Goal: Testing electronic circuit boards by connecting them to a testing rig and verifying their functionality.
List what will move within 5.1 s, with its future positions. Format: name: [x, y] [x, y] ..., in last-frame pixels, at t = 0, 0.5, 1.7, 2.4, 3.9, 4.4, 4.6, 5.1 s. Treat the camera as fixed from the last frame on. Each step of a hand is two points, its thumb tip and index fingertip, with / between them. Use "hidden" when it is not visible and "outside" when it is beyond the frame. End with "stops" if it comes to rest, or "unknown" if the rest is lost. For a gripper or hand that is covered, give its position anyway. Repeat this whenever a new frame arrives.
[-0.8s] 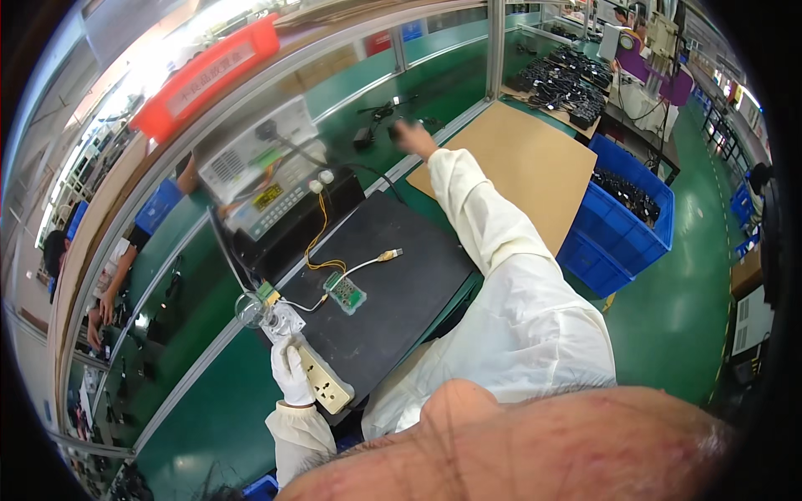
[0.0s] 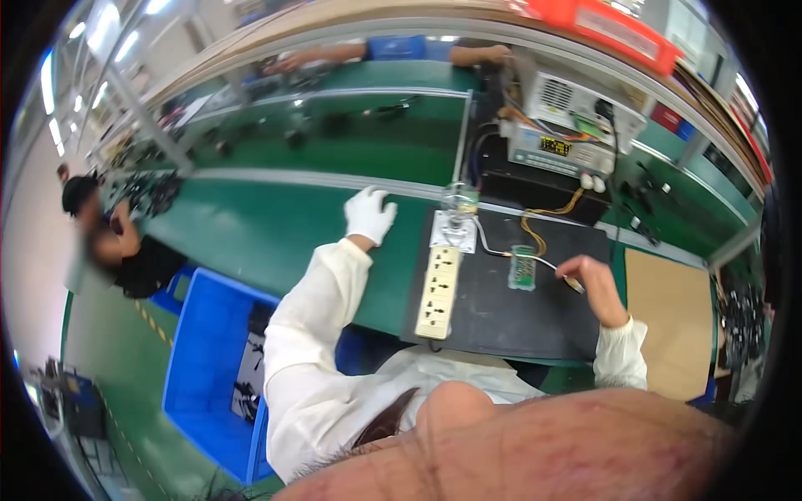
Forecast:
black power adapter with cable: [296, 139] [296, 139] [296, 139] [309, 134] [413, 330] [460, 237] [484, 243] [515, 231]
left hand: [396, 203]/[389, 194] [401, 211]/[393, 195] [372, 178]/[358, 165] [325, 147]/[307, 133] [418, 287]/[446, 264] [392, 228]/[413, 213] [417, 228]/[429, 221] [438, 222]/[444, 224]
right hand: [589, 260]/[568, 272] [516, 315]/[510, 299] [524, 307]/[519, 285] [528, 306]/[523, 294] [509, 311]/[515, 280] [509, 318]/[495, 329] [507, 312]/[499, 330] [535, 266]/[534, 263]

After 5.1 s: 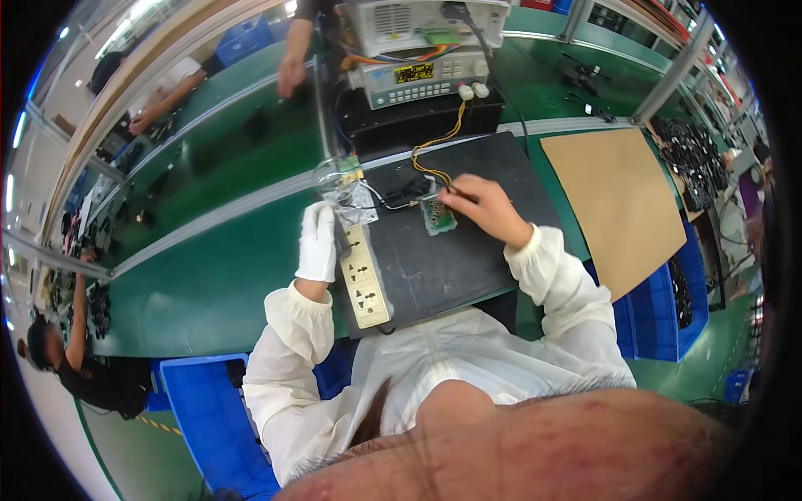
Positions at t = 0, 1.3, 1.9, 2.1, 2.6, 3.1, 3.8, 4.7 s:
left hand: [328, 208]/[336, 205] [327, 220]/[338, 213] [348, 229]/[339, 209] stops

